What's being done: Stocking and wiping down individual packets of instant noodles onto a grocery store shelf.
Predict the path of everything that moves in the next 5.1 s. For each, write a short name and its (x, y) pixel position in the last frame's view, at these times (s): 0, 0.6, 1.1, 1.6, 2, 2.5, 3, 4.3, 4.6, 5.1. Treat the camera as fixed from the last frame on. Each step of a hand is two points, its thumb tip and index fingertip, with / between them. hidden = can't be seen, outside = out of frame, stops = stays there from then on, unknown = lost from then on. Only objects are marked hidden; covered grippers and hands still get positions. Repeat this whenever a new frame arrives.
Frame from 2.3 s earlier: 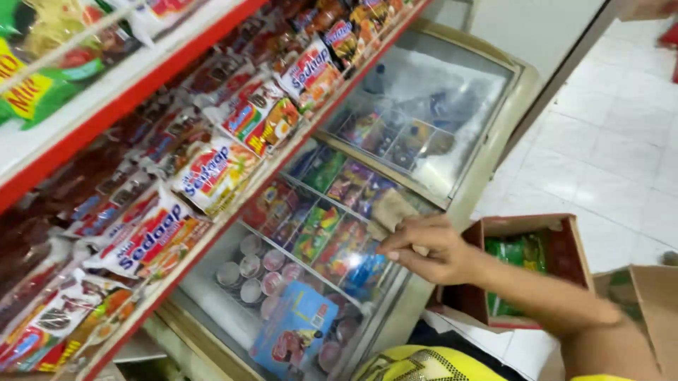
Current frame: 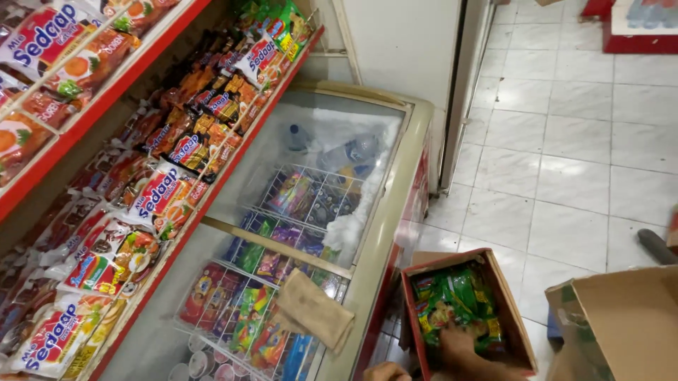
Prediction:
beige wiping cloth: (312, 310) (312, 310) (313, 319) (308, 298) (308, 297) (305, 297) (310, 296) (274, 351) (289, 333) outside
green Soto Mie noodle packet: (450, 326) (428, 370) outside outside outside outside outside outside outside outside
left hand: (407, 379)/(403, 380) outside/(378, 351) outside outside outside outside outside outside outside outside
right hand: (444, 340)/(447, 332) (422, 366)/(422, 356) (327, 340)/(318, 325) (298, 349)/(294, 320) (294, 348)/(291, 324) (283, 353)/(289, 318) (302, 336)/(293, 311) outside (270, 374)/(269, 356) outside

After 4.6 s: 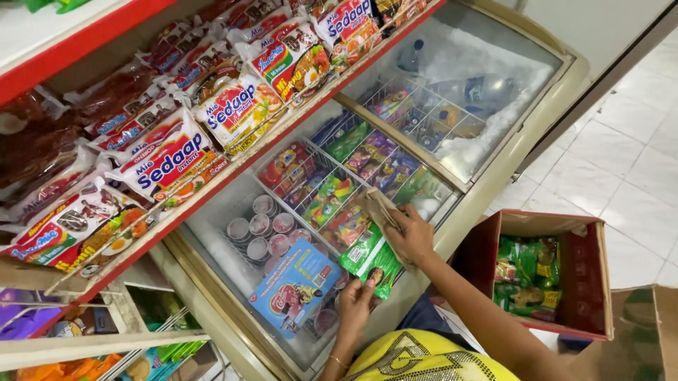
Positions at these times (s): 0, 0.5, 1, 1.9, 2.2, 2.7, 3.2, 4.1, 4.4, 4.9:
beige wiping cloth: (383, 215) (356, 250) (397, 283) (398, 221) (347, 244) (390, 213) (390, 205) (400, 239) (417, 215) (350, 276)
green Soto Mie noodle packet: (372, 259) (334, 259) (367, 250) (361, 244) (377, 238) (369, 253) (370, 249) (355, 258) (366, 255) (369, 238)
left hand: (373, 284)/(378, 283) (346, 270)/(351, 266) (349, 275)/(315, 257) (346, 260)/(353, 254) (355, 267)/(359, 267) (351, 261)/(356, 258) (381, 253)/(355, 244) (356, 282)/(341, 259) (353, 281)/(347, 262) (346, 265)/(354, 258)
right hand: (388, 227)/(390, 214) (367, 271)/(354, 246) (393, 262)/(377, 255) (397, 236)/(399, 222) (360, 267)/(350, 250) (399, 233)/(395, 216) (396, 229)/(394, 214) (399, 245)/(397, 224) (422, 220)/(420, 203) (370, 295)/(357, 287)

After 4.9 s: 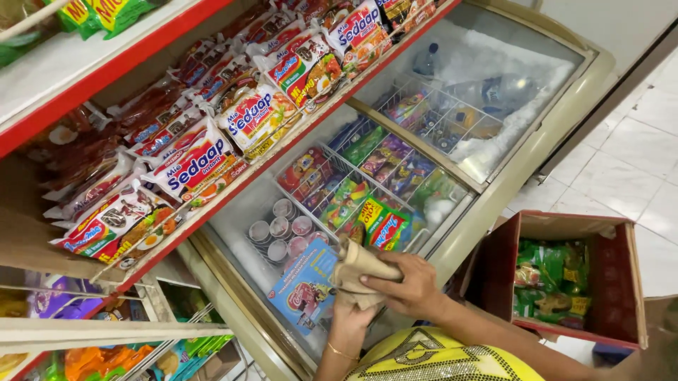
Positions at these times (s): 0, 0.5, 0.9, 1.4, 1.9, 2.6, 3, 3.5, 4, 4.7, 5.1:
beige wiping cloth: (362, 273) (441, 209) (380, 245) (422, 218) (355, 274) (392, 239) (430, 221) (353, 273) (368, 303) (405, 244) (378, 224)
green Soto Mie noodle packet: (379, 235) (368, 253) (365, 276) (370, 260) (370, 236) (362, 267) (359, 261) (370, 243) (358, 255) (356, 262) (366, 270)
left hand: (357, 260)/(365, 254) (368, 279)/(355, 258) (381, 281)/(369, 260) (366, 281)/(353, 264) (354, 278)/(349, 268) (368, 279)/(361, 264) (365, 284)/(348, 271) (330, 282)/(347, 266) (332, 274)/(357, 276) (354, 276)/(348, 266) (368, 278)/(354, 263)
right hand: (376, 285)/(364, 277) (444, 211)/(450, 198) (397, 279)/(387, 253) (424, 228)/(422, 212) (374, 293)/(359, 279) (397, 268)/(393, 247) (425, 222)/(431, 211) (372, 303)/(350, 275) (401, 328)/(369, 310) (402, 270)/(401, 253) (386, 246)/(383, 228)

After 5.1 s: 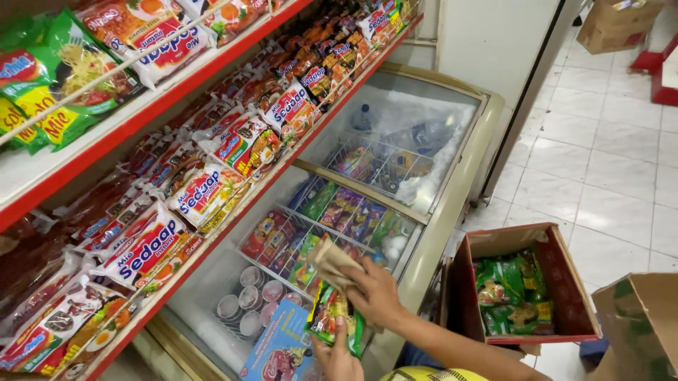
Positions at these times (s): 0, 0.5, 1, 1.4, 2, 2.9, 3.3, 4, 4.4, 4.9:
beige wiping cloth: (336, 266) (368, 262) (373, 269) (369, 273) (323, 352) (309, 331) (311, 339) (332, 342) (342, 341) (356, 291)
green Soto Mie noodle packet: (337, 315) (344, 308) (346, 312) (333, 316) (327, 308) (295, 306) (291, 313) (299, 321) (300, 320) (280, 336)
left hand: (340, 323)/(325, 312) (346, 324)/(332, 313) (344, 329)/(333, 313) (321, 327)/(320, 310) (291, 338)/(318, 320) (272, 356)/(296, 336) (271, 325)/(307, 304) (303, 335)/(299, 316) (275, 327)/(293, 312) (247, 340)/(256, 319)
right hand: (347, 285)/(341, 268) (359, 270)/(362, 269) (363, 272)/(359, 262) (367, 295)/(361, 259) (356, 348)/(331, 342) (335, 340)/(307, 324) (338, 353)/(311, 342) (374, 342)/(332, 341) (382, 343)/(343, 342) (378, 296)/(351, 288)

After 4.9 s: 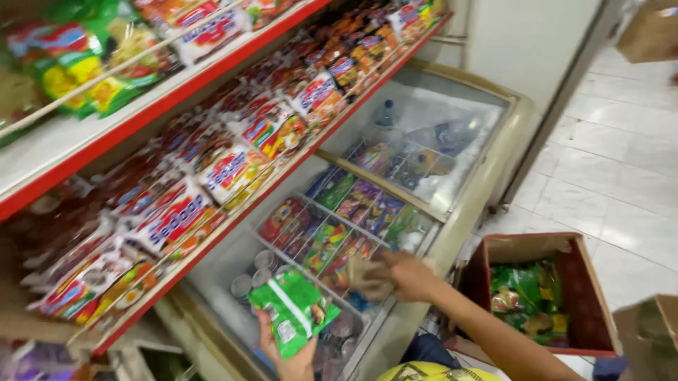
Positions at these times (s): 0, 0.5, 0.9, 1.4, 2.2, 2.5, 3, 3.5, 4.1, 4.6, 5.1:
beige wiping cloth: (370, 277) (385, 245) stops
green Soto Mie noodle packet: (292, 310) (273, 231) (240, 246) outside outside outside outside outside outside stops
left hand: (261, 310)/(270, 291) (229, 274)/(202, 245) (189, 282)/(165, 263) outside outside outside outside outside outside (322, 331)/(324, 328) (375, 337)/(376, 343)
right hand: (392, 284)/(366, 273) (290, 267)/(278, 218) (275, 240)/(262, 203) outside outside outside outside (2, 77)/outside (122, 167)/(85, 175) (405, 274)/(397, 254) (477, 285)/(474, 274)

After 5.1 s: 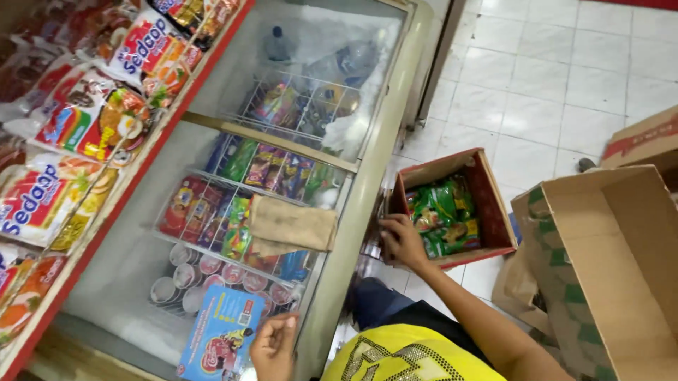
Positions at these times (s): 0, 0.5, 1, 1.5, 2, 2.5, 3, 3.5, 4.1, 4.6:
beige wiping cloth: (291, 225) (291, 225) (291, 225) (291, 225) (291, 225) (291, 225) (291, 225) (266, 217) (261, 212) (222, 265)
green Soto Mie noodle packet: hidden (436, 214) (422, 227) (423, 211) (350, 242) (262, 319) (252, 291) (257, 284) (244, 290) (259, 290)
left hand: (293, 324)/(294, 329) (344, 291)/(342, 287) (376, 262)/(372, 257) (376, 263)/(371, 257) (358, 278)/(321, 241) (272, 332)/(258, 310) (251, 316)/(249, 296) (232, 310)/(232, 300) (194, 324)/(215, 294) (228, 295)/(254, 282)
right hand: (386, 236)/(383, 225) (442, 221)/(447, 220) (427, 227)/(433, 228) (430, 213)/(433, 216) (379, 224)/(379, 219) (253, 296)/(250, 292) (239, 268)/(236, 266) (270, 255)/(252, 231) (267, 227)/(253, 210) (237, 274)/(226, 264)

